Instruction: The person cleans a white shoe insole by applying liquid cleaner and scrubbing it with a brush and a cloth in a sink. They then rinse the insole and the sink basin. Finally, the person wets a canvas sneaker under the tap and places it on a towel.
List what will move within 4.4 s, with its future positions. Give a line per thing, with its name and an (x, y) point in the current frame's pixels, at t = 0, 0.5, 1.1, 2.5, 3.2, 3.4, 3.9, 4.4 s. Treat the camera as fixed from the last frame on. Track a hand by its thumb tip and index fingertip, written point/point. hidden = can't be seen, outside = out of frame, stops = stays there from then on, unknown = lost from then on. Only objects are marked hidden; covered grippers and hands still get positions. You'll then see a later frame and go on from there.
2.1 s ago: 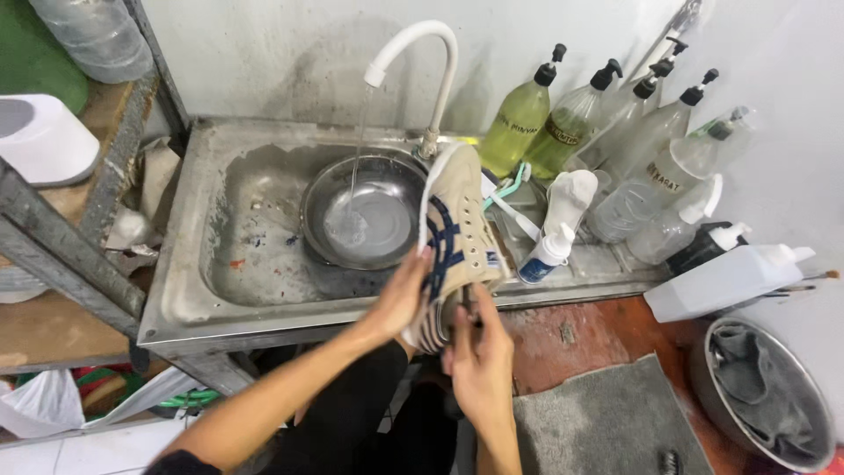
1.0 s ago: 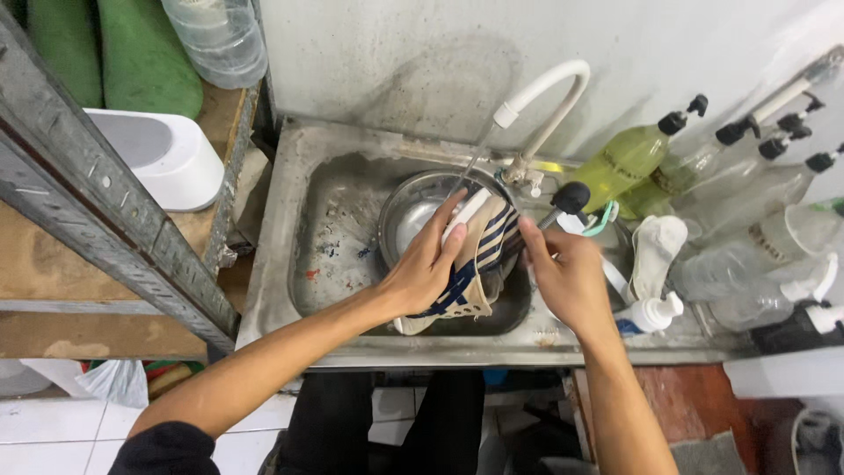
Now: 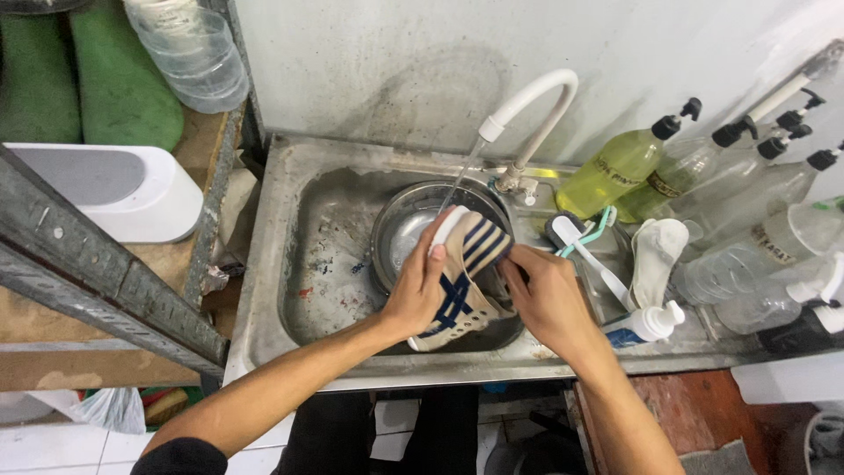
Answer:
beige canvas sneaker with navy stripes: (459, 280) (463, 265) (567, 332) outside outside outside outside outside
black spring shoe tree: (505, 268) (501, 263) (601, 293) (744, 459) (743, 454) outside outside outside
left hand: (440, 251)/(452, 219) (432, 227)/(434, 187) (531, 264)/(530, 233) (524, 206)/(531, 203) (711, 341)/(750, 364) outside outside outside
right hand: (504, 268)/(504, 288) (491, 298)/(488, 296) (616, 335)/(616, 317) outside outside outside outside outside

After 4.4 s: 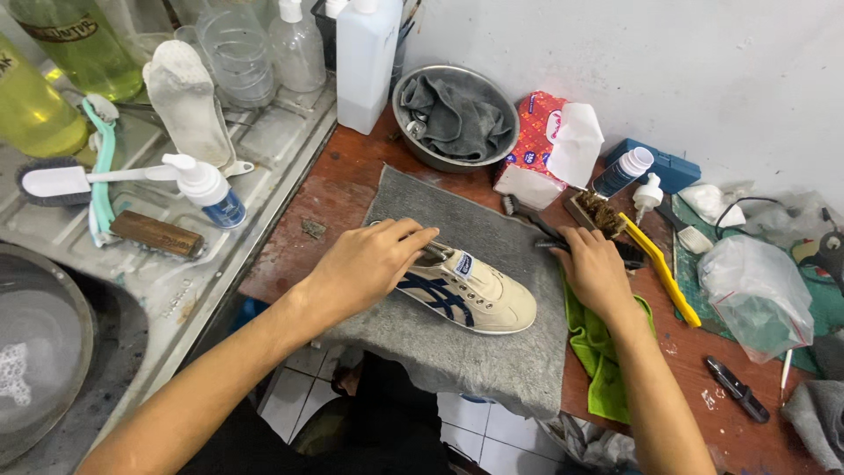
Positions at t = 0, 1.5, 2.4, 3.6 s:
beige canvas sneaker with navy stripes: (462, 290) (453, 247) (498, 133) (485, 101)
black spring shoe tree: (433, 251) (459, 196) (459, 49) (446, 28)
large grey towel: (455, 310) (455, 310) (443, 308) (453, 285)
dark grey cloth: (455, 116) (455, 116) (455, 116) (424, 119)
left hand: (417, 261)/(433, 244) (369, 201)/(394, 182) (360, 255)/(366, 230) (361, 270)/(367, 249)
right hand: (553, 256)/(560, 237) (468, 214)/(462, 190) (485, 67)/(479, 54) (439, 135)/(442, 135)

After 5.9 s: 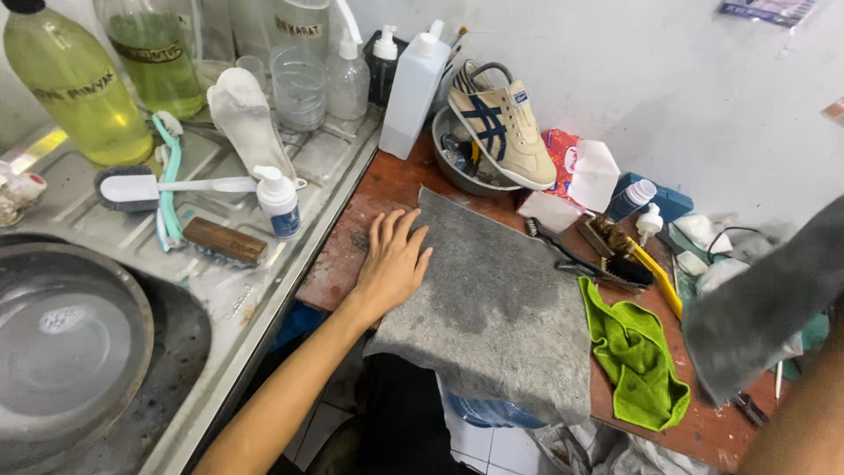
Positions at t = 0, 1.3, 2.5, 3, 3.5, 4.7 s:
dark grey cloth: (758, 303) (644, 323) stops
left hand: (430, 257)/(425, 237) (560, 340)/(592, 315) outside outside outside outside
right hand: outside/(828, 224) (649, 458)/(667, 415) outside outside outside outside

